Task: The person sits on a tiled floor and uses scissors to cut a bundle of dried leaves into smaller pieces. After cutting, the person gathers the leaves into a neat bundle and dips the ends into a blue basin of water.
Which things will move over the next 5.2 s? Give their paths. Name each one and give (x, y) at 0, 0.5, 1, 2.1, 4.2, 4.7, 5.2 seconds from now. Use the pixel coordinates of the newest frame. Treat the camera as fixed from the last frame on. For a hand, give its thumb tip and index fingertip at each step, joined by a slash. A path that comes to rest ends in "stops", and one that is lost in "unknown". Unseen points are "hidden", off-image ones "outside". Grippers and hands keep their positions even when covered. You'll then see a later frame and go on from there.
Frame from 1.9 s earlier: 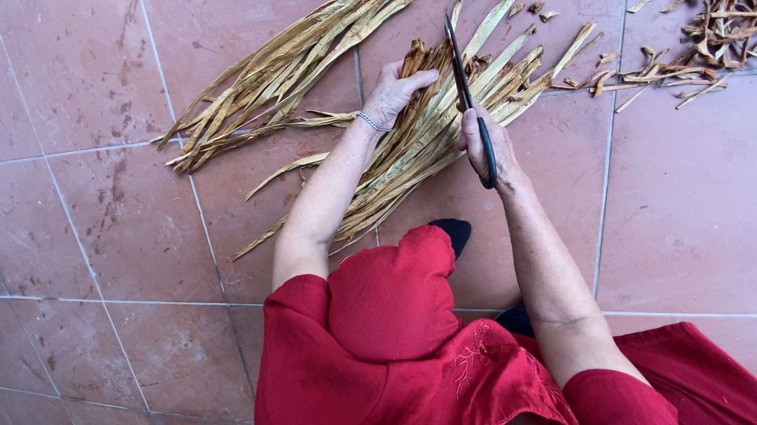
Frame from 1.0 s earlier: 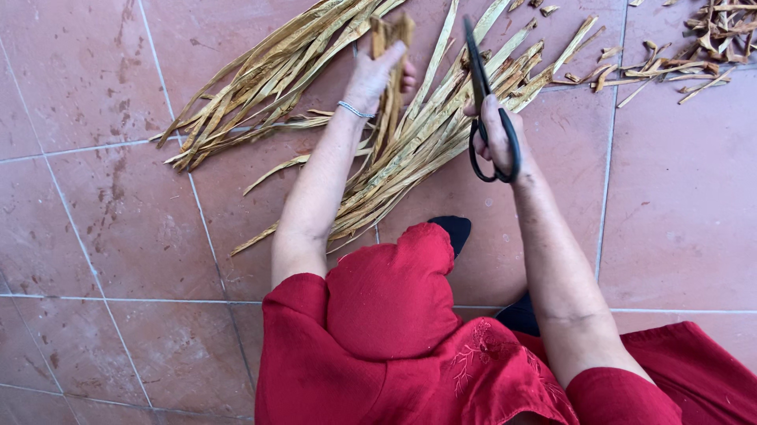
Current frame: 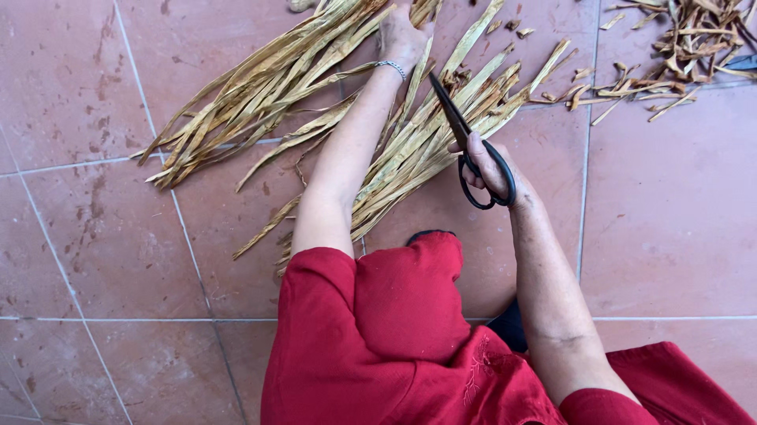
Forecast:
large black scissors: (467, 142) (483, 114) (481, 110) (483, 127) (442, 161) (451, 154) (495, 117)
bunch of dried leaf strips: (384, 94) (413, 103) (431, 149) (360, 142) hidden (257, 67) (287, 83)
left hand: (430, 24)/(414, 4) (442, 51)/(442, 49) (454, 78)/(454, 76) (421, 74)/(411, 68) unknown
right hand: (473, 132)/(454, 151) (486, 115)/(470, 113) (484, 116)/(469, 122) (489, 118)/(475, 154) (438, 155)/(438, 172) (451, 148)/(438, 163) (511, 112)/(474, 124)

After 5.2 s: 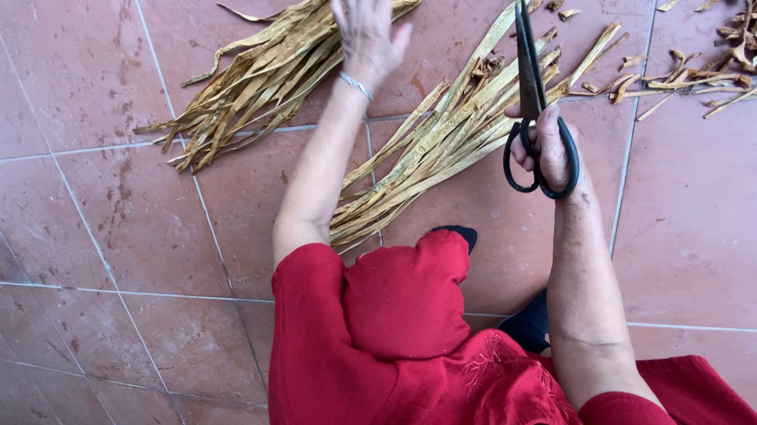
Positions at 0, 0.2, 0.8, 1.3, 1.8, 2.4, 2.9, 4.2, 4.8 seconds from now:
large black scissors: (535, 109) (536, 104) (491, 113) (497, 112) (538, 98) (491, 105) (523, 98) (545, 86) (547, 93)
bunch of dried leaf strips: hidden (410, 135) (433, 115) (435, 120) (354, 147) (425, 107) (432, 101) (476, 68) (474, 67)
left hand: (411, 31)/(396, 5) (440, 91)/(427, 85) (464, 63)/(465, 55) (465, 63)/(464, 65) (426, 116)/(419, 109) (465, 62)/(463, 59) (463, 38)/(460, 41) (510, 29)/(513, 30) (512, 26)/(512, 30)
right hand: (554, 105)/(510, 115) (553, 98)/(512, 108) (493, 122)/(485, 99) (501, 117)/(480, 116) (551, 94)/(518, 96) (491, 115)/(486, 101) (529, 106)/(501, 105) (545, 101)/(537, 79) (548, 105)/(528, 95)

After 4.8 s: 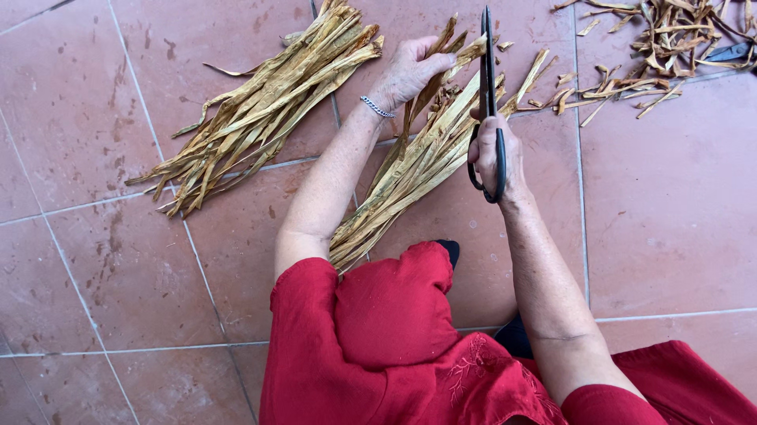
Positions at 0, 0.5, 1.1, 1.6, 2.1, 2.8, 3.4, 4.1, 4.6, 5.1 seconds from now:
large black scissors: (490, 109) (492, 108) (488, 120) (471, 81) (467, 73) (604, 44) (541, 53) (475, 82) (471, 80) (537, 78)
bunch of dried leaf strips: (426, 94) (427, 96) (411, 82) (420, 87) (411, 85) (297, 69) (438, 111) (413, 100) (418, 105) (306, 110)
left hand: (452, 58)/(454, 61) (453, 61)/(454, 67) (420, 31)/(422, 38) (424, 48)/(430, 52) (416, 62)/(424, 67) (229, 5)/(252, 4) (466, 59)/(474, 54) (430, 31)/(444, 41) (442, 36)/(447, 51) (313, 12)/(298, 28)
right hand: (490, 117)/(476, 113) (499, 117)/(475, 122) (471, 129)/(472, 124) (442, 100)/(457, 74) (436, 93)/(452, 63) (586, 4)/outside (483, 70)/(523, 21) (481, 97)/(460, 75) (470, 102)/(457, 79) (554, 67)/(513, 73)

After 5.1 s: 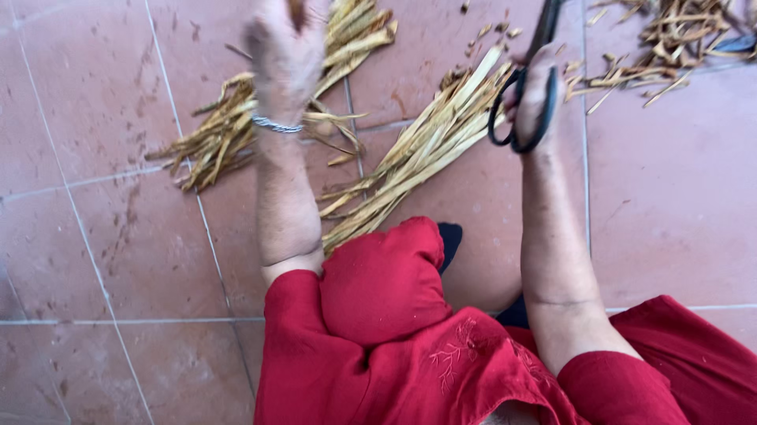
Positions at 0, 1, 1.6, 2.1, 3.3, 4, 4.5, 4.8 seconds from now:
large black scissors: (535, 65) (473, 93) (460, 91) (517, 80) (447, 107) (459, 93) (517, 89) (543, 93)
bunch of dried leaf strips: (310, 83) (383, 119) (402, 115) (353, 108) (380, 114) (402, 114) (396, 116) (399, 129)
left hand: outside/(306, 3) (411, 74)/(411, 72) (434, 69)/(434, 73) (373, 39)/(377, 52) (405, 63)/(401, 64) (433, 76)/(433, 83) (427, 70)/(426, 72) (454, 77)/(451, 70)
right hand: (550, 52)/(512, 62) (475, 90)/(461, 95) (459, 94)/(453, 96) (529, 68)/(498, 79) (448, 111)/(438, 111) (461, 98)/(448, 102) (533, 80)/(499, 82) (567, 84)/(528, 87)

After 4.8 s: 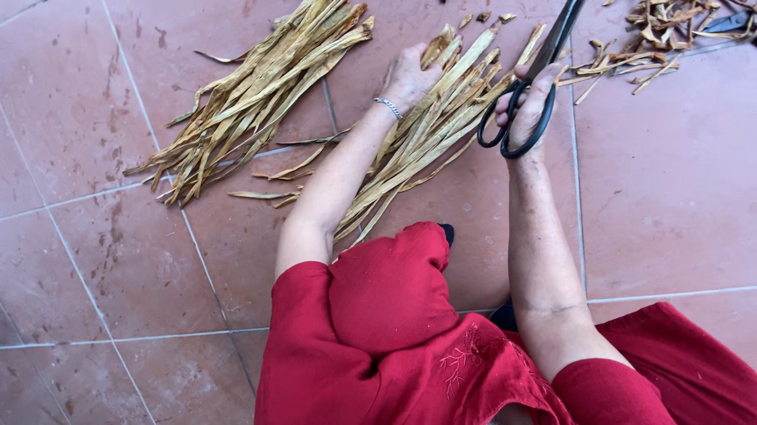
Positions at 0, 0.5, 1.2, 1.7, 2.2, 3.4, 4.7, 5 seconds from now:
large black scissors: (532, 78) (512, 83) (477, 81) (470, 91) (524, 79) (460, 87) (458, 94) (452, 91)
bunch of dried leaf strips: (384, 124) (392, 110) (392, 112) (393, 117) (322, 110) (386, 116) stops
left hand: (438, 65)/(435, 58) (453, 66)/(448, 52) (436, 53)/(434, 49) (435, 61)/(433, 61) (390, 57)/(379, 39) (426, 61)/(424, 67) (410, 61)/(409, 53) (420, 65)/(415, 61)
right hand: (557, 69)/(516, 72) (520, 80)/(497, 89) (472, 91)/(477, 79) (470, 94)/(460, 100) (541, 66)/(505, 81) (462, 91)/(451, 99) (460, 96)/(448, 103) (454, 94)/(445, 98)

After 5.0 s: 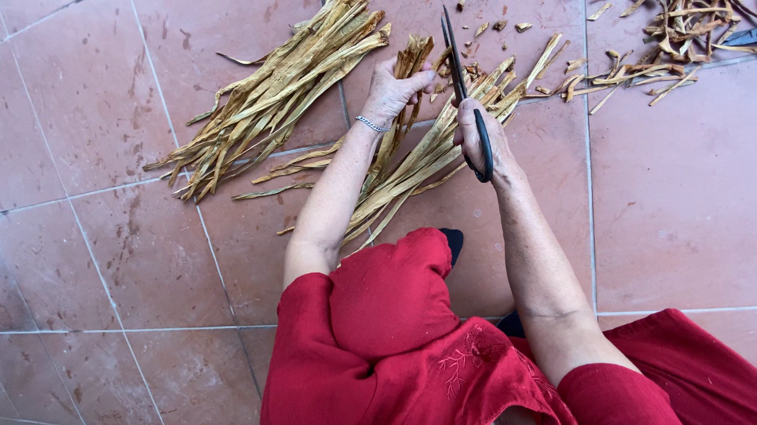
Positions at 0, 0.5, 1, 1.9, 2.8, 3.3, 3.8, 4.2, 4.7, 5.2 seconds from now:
large black scissors: (464, 99) (491, 93) (522, 95) (476, 99) (496, 90) (457, 104) (455, 105) (492, 96) (508, 103) (530, 93)
bunch of dried leaf strips: (392, 120) (382, 131) (382, 146) (392, 131) (392, 131) (393, 131) (394, 132) (394, 131) (387, 140) (395, 139)
left hand: (432, 73)/(428, 69) (422, 75)/(421, 66) (447, 110)/(441, 101) (422, 88)/(416, 83) (429, 88)/(421, 86) (425, 80)/(421, 81) (430, 84)/(426, 87) (427, 83)/(425, 79) (444, 98)/(436, 86) (457, 104)/(450, 85)
right hand: (465, 103)/(456, 106) (497, 91)/(473, 107) (538, 85)/(506, 97) (478, 100)/(464, 106) (498, 88)/(479, 100) (457, 109)/(452, 120) (457, 109)/(450, 113) (496, 96)/(473, 108) (518, 97)/(490, 109) (543, 85)/(510, 97)

